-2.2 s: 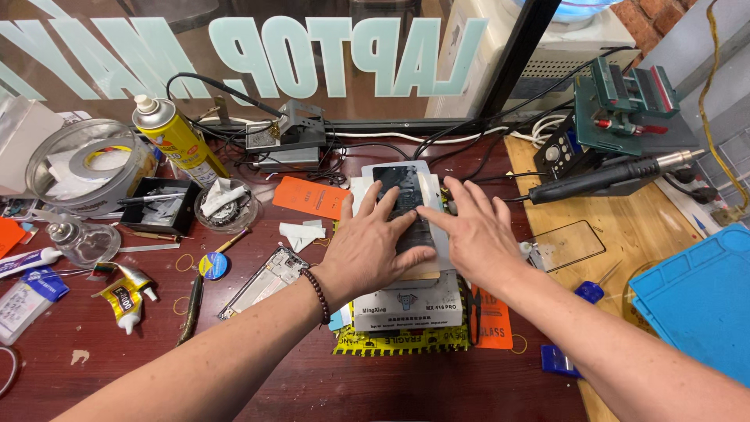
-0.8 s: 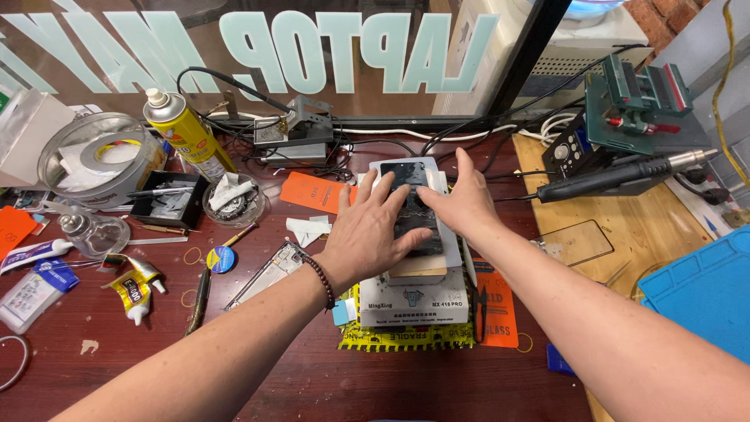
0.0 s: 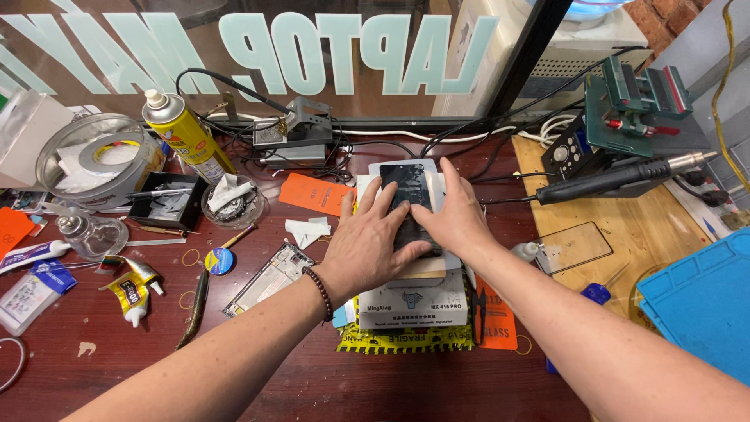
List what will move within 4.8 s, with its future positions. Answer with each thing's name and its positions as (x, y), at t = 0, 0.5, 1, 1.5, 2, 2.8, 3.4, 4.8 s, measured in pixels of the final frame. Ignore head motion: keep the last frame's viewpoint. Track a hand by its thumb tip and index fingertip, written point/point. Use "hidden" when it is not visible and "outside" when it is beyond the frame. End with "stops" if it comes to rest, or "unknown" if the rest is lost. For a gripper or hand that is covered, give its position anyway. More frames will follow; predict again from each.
left hand: (428, 249)/(406, 202) (412, 245)/(394, 190) (380, 188)/(351, 181) (388, 210)/(355, 201) (397, 201)/(358, 196) (397, 202)/(355, 194) (409, 204)/(358, 192) (418, 245)/(409, 222)
right hand: (413, 208)/(448, 156) (410, 203)/(449, 153) (399, 202)/(445, 150) (398, 205)/(440, 155) (417, 203)/(461, 164) (409, 212)/(452, 163) (422, 208)/(465, 163) (459, 218)/(432, 192)

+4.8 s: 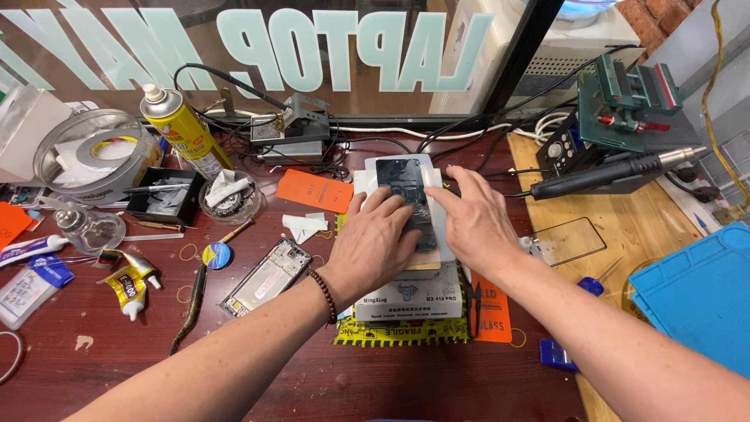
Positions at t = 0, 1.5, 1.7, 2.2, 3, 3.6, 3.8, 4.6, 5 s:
left hand: (414, 240)/(406, 218) (441, 258)/(416, 194) (438, 275)/(415, 207) (436, 279)/(413, 210) (398, 209)/(362, 191) (387, 208)/(353, 202) (381, 197)/(352, 199) (379, 192)/(359, 204) (383, 202)/(355, 203)
right hand: (454, 214)/(428, 188) (421, 194)/(458, 158) (423, 210)/(458, 170) (452, 234)/(422, 202) (423, 216)/(466, 177) (437, 231)/(396, 211) (423, 198)/(434, 156) (436, 206)/(433, 198) (430, 220)/(434, 218)

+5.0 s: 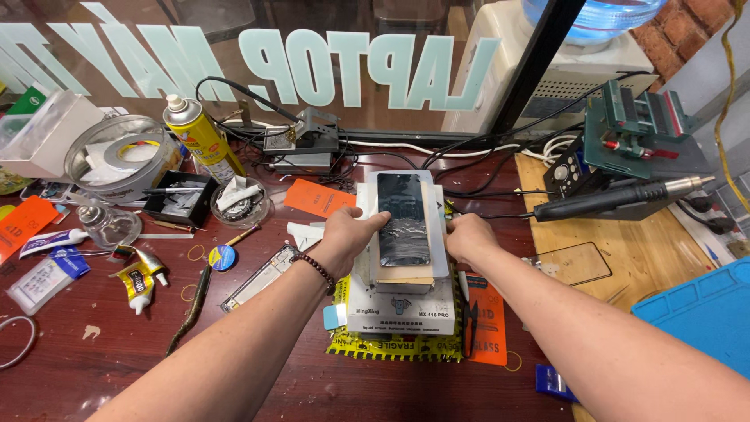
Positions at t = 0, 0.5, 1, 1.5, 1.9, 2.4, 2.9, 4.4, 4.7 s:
blue rotary glue remover tool with metal rod: (567, 323) (567, 323) (567, 323) (567, 323) (567, 323) (567, 323) (567, 323) (567, 323) (598, 339)
left hand: (388, 216)/(362, 214) (383, 207)/(367, 218) (386, 220)/(365, 218) (389, 216)/(362, 216) (384, 201)/(378, 217) (364, 227)/(366, 217) (399, 232)/(395, 229) (464, 233)/(470, 230) (442, 250)/(448, 248)
right hand: (434, 236)/(439, 234) (433, 237)/(439, 237) (431, 238)/(440, 239) (439, 240)/(443, 238) (436, 238)/(443, 237) (448, 218)/(451, 217) (423, 226)/(423, 224) (566, 296)/(619, 298) (558, 310)/(579, 314)

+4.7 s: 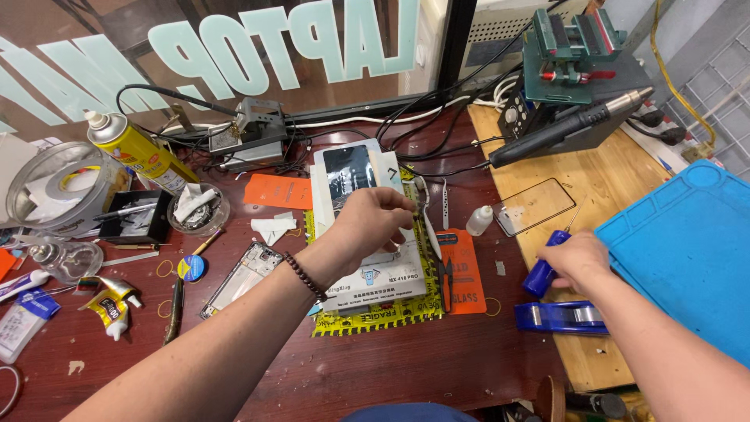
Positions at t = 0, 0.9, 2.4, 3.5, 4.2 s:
cracked black phone screen on translucent white tray: (352, 185) (352, 185) (360, 196) (366, 200) (367, 202)
blue rotary glue remover tool with metal rod: (546, 263) (443, 209) (425, 161) (436, 176) (429, 229)
left hand: (409, 215)/(415, 212) (329, 223)/(331, 228) (333, 224)/(335, 222) (317, 196)/(320, 196) (337, 168)/(327, 156)
right hand: (538, 250)/(559, 249) (419, 212)/(427, 204) (408, 158)/(414, 151) (417, 191)/(418, 182) (405, 235)/(412, 225)

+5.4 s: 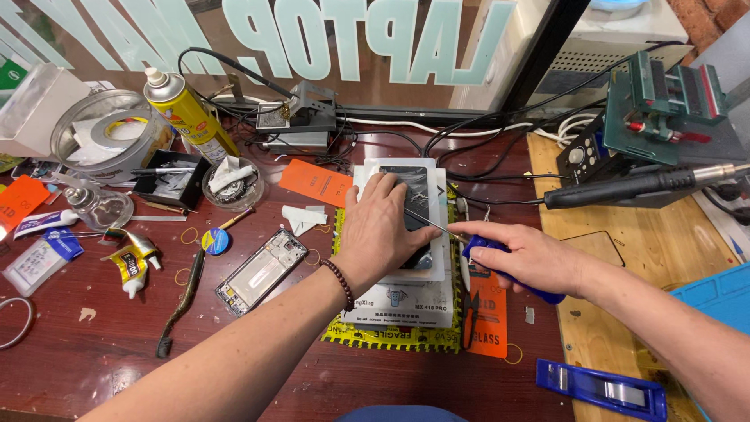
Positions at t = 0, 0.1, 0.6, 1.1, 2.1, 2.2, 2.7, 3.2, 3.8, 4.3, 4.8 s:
blue rotary glue remover tool with metal rod: (506, 265) (506, 266) (505, 266) (504, 264) (515, 260) (521, 257) (526, 234) (533, 192) (511, 205) (522, 225) (510, 241)
left hand: (434, 236)/(401, 190) (436, 237)/(401, 190) (436, 240)/(399, 190) (434, 239)/(399, 190) (435, 237)/(398, 190) (438, 229)/(400, 185) (399, 204)/(410, 198) (232, 209)/(234, 204) (312, 236)/(309, 231) (370, 200)/(373, 195) (364, 200)/(371, 193)
right hand: (468, 254)/(447, 227) (469, 254)/(447, 231) (465, 254)/(445, 228) (465, 251)/(446, 225) (480, 237)/(463, 211) (488, 233)/(468, 203) (470, 239)/(440, 205) (467, 182)/(452, 159) (474, 201)/(470, 164) (483, 217)/(485, 184) (470, 216)/(458, 193)

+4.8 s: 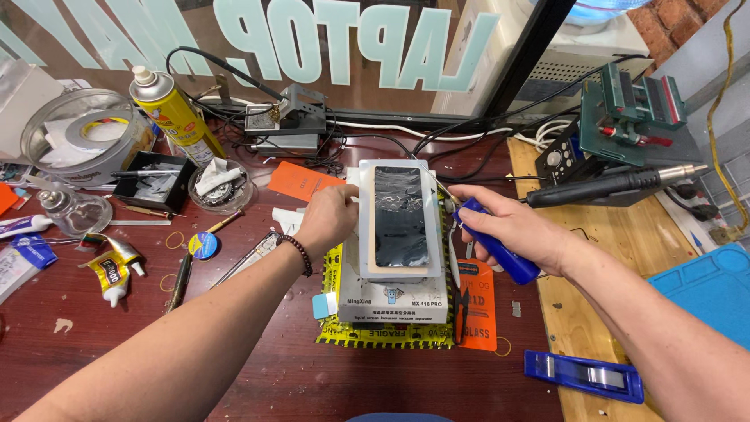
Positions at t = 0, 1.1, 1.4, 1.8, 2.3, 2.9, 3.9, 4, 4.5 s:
blue rotary glue remover tool with metal rod: (497, 239) (464, 201) (476, 200) (490, 218) (496, 222) (499, 226) (504, 266) (505, 265) (499, 263)
left hand: (353, 203)/(360, 196) (381, 164)/(392, 155) (397, 195)/(399, 190) (417, 223)/(422, 216) (384, 178)/(382, 176) (356, 210)/(354, 207) (424, 239)/(381, 183) stops
right hand: (459, 216)/(446, 194) (432, 162)/(423, 151) (447, 181)/(445, 153) (463, 200)/(468, 172) (471, 205)/(474, 174) (471, 210)/(474, 181) (466, 255)/(450, 232) (466, 254)/(450, 232) (458, 251)/(443, 234)

